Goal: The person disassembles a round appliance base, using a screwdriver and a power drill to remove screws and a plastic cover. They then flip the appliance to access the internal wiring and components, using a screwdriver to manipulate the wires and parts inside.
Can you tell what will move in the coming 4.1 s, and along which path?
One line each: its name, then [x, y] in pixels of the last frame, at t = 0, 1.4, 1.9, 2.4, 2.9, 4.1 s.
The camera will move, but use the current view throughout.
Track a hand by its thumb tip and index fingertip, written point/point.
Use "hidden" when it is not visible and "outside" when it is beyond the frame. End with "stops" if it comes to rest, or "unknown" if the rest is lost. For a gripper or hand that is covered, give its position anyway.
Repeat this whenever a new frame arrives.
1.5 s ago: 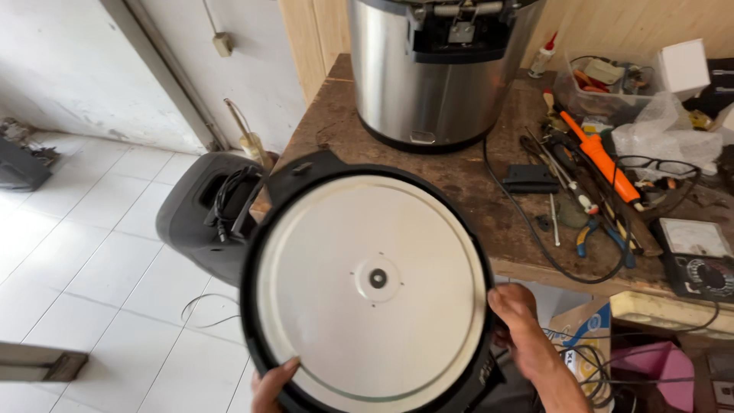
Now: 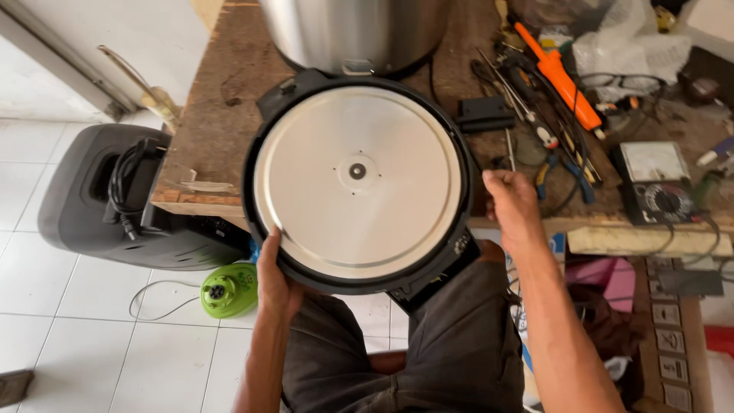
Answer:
small black plastic cap: hidden hidden [506, 247] [498, 249] [499, 226] [424, 295]
clear plastic condensation cup: [204, 182] [204, 182] [204, 182] [204, 182] [208, 165] [198, 169]
left hand: [277, 223]/[291, 227] [280, 261]/[257, 243] [228, 230]/[189, 223] [223, 198]/[206, 193] [231, 196]/[215, 182] [375, 298]/[359, 283]
right hand: [486, 175]/[490, 178] [480, 218]/[484, 201] [502, 249]/[513, 235] [495, 254]/[500, 245] [500, 231]/[504, 215] [424, 299]/[427, 287]

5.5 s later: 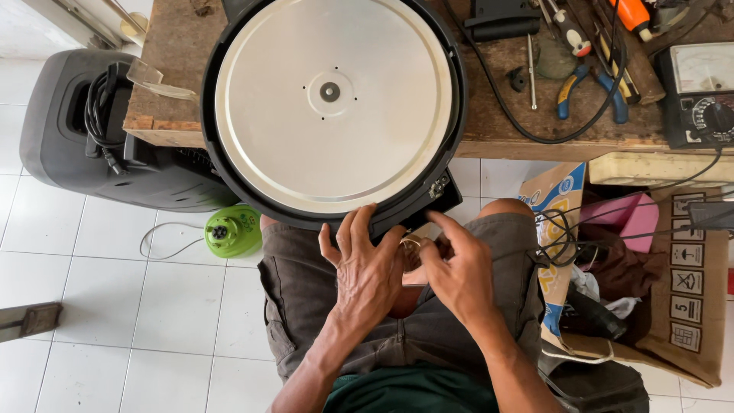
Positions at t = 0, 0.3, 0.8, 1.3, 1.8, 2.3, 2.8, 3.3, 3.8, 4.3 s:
small black plastic cap: hidden hidden hidden hidden [462, 213] [450, 205] [446, 200] [455, 210] [456, 210] [450, 200]
left hand: [400, 243]/[400, 232] [395, 242]/[398, 238] [393, 244]/[405, 230] [401, 243]/[401, 238] [403, 244]/[401, 241] [426, 229]/[420, 210] [438, 212]/[436, 188] [450, 220]/[452, 205] [452, 227]/[449, 201] [403, 223]/[391, 201]
right hand: [427, 241]/[427, 214] [413, 222]/[412, 218] [397, 250]/[397, 253] [429, 249]/[419, 211] [472, 217]/[468, 204] [459, 209]/[459, 198] [448, 204]/[451, 193] [459, 216]/[465, 200] [457, 223]/[459, 201] [452, 205]/[454, 194]

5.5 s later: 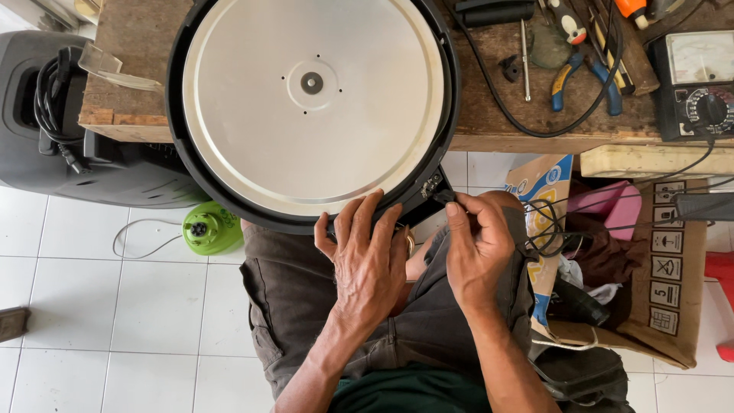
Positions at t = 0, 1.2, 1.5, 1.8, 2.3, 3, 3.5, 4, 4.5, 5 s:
round black cooker lid with silver inner plate: [312, 93] [312, 92] [312, 93] [313, 92] [315, 91] [314, 89] [313, 91] [309, 91] [301, 84] [297, 81]
small black plastic cap: [444, 197] [435, 195] [436, 197] [435, 197] [436, 195] [511, 120] [509, 94] [483, 63] [505, 83] [475, 90]
left hand: [406, 225]/[399, 206] [432, 208]/[395, 149] [429, 206]/[394, 148] [430, 206]/[395, 149] [431, 207]/[395, 149] [227, 207]/[195, 210] [224, 187]/[199, 170] [216, 185]/[194, 179] [217, 179]/[195, 173] [156, 106]/[135, 62]
right hand: [457, 200]/[456, 193] [439, 198]/[443, 187] [437, 202]/[441, 192] [439, 202]/[443, 192] [439, 201]/[442, 190] [516, 128]/[519, 123] [496, 90]/[502, 92] [494, 62]/[496, 74] [490, 87]/[499, 76] [474, 96]/[474, 78]

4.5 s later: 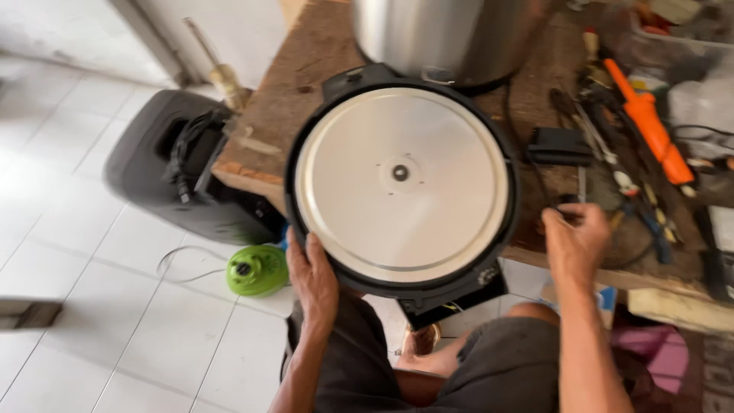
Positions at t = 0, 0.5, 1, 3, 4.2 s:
round black cooker lid with silver inner plate: [400, 182] [401, 182] [401, 182] [401, 182] [420, 181]
small black plastic cap: [565, 216] [536, 214] hidden [560, 209] [560, 209]
clear plastic condensation cup: [252, 140] [249, 143] [273, 123] hidden hidden
screwdriver with white, grey and orange handle: [620, 178] [620, 178] [620, 178] [618, 178] outside
left hand: [310, 239]/[289, 228] [273, 169]/[272, 137] [282, 150]/[279, 126] [387, 343]/[379, 325] [498, 281]/[498, 259]
right hand: [551, 216]/[560, 209] [534, 219]/[536, 205] [550, 208]/[564, 188] [618, 190]/[631, 176] outside

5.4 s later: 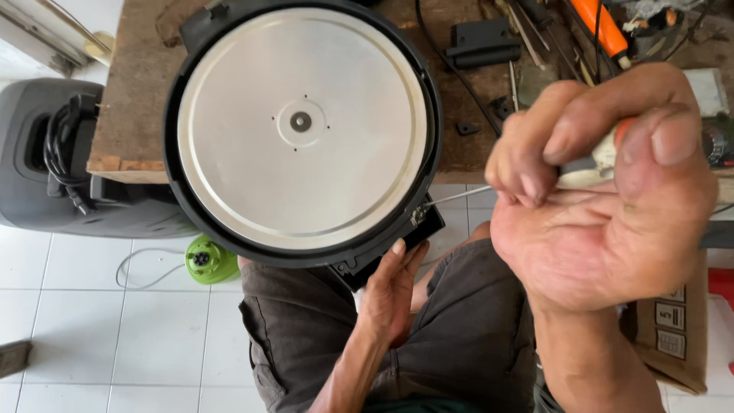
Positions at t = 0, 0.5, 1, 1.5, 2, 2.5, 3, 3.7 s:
round black cooker lid with silver inner plate: [300, 130] [302, 130] [321, 112] [321, 112] [314, 115] [318, 121] [321, 120] [336, 122]
screwdriver with white, grey and orange handle: [591, 164] [531, 111] [558, 109] [555, 125] [517, 114] [551, 176] [539, 147] [512, 139]
left hand: [401, 243]/[409, 224] [399, 241]/[414, 230] [428, 263]/[426, 245] [429, 271]/[430, 247] [426, 198]/[430, 191] [417, 202]/[432, 197] [414, 200]/[422, 212] [431, 195]/[424, 208]
right hand: [632, 135]/[564, 147] [580, 96]/[517, 101] [613, 101]/[546, 85] [623, 89]/[562, 88] [570, 87]/[528, 106] [567, 209]/[544, 141] [588, 167]/[515, 119] [539, 92]/[471, 118]

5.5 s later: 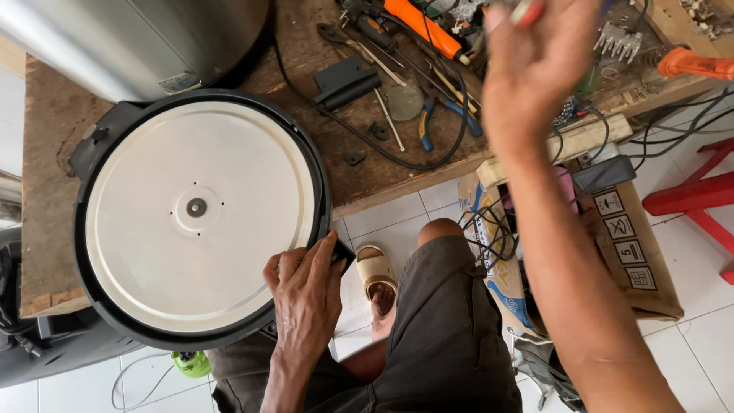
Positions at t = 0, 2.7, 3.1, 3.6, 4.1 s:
round black cooker lid with silver inner plate: [197, 216] outside [72, 305] [40, 331] [30, 343]
screwdriver with white, grey and orange handle: [520, 14] hidden hidden [189, 284] [189, 284]
teal and grey cordless drill: hidden hidden [431, 241] [345, 294] [316, 292]
left hand: [341, 262]/[335, 236] [233, 359]/[248, 302] [296, 317]/[273, 295] [276, 326]/[273, 314] [275, 326]/[270, 314]

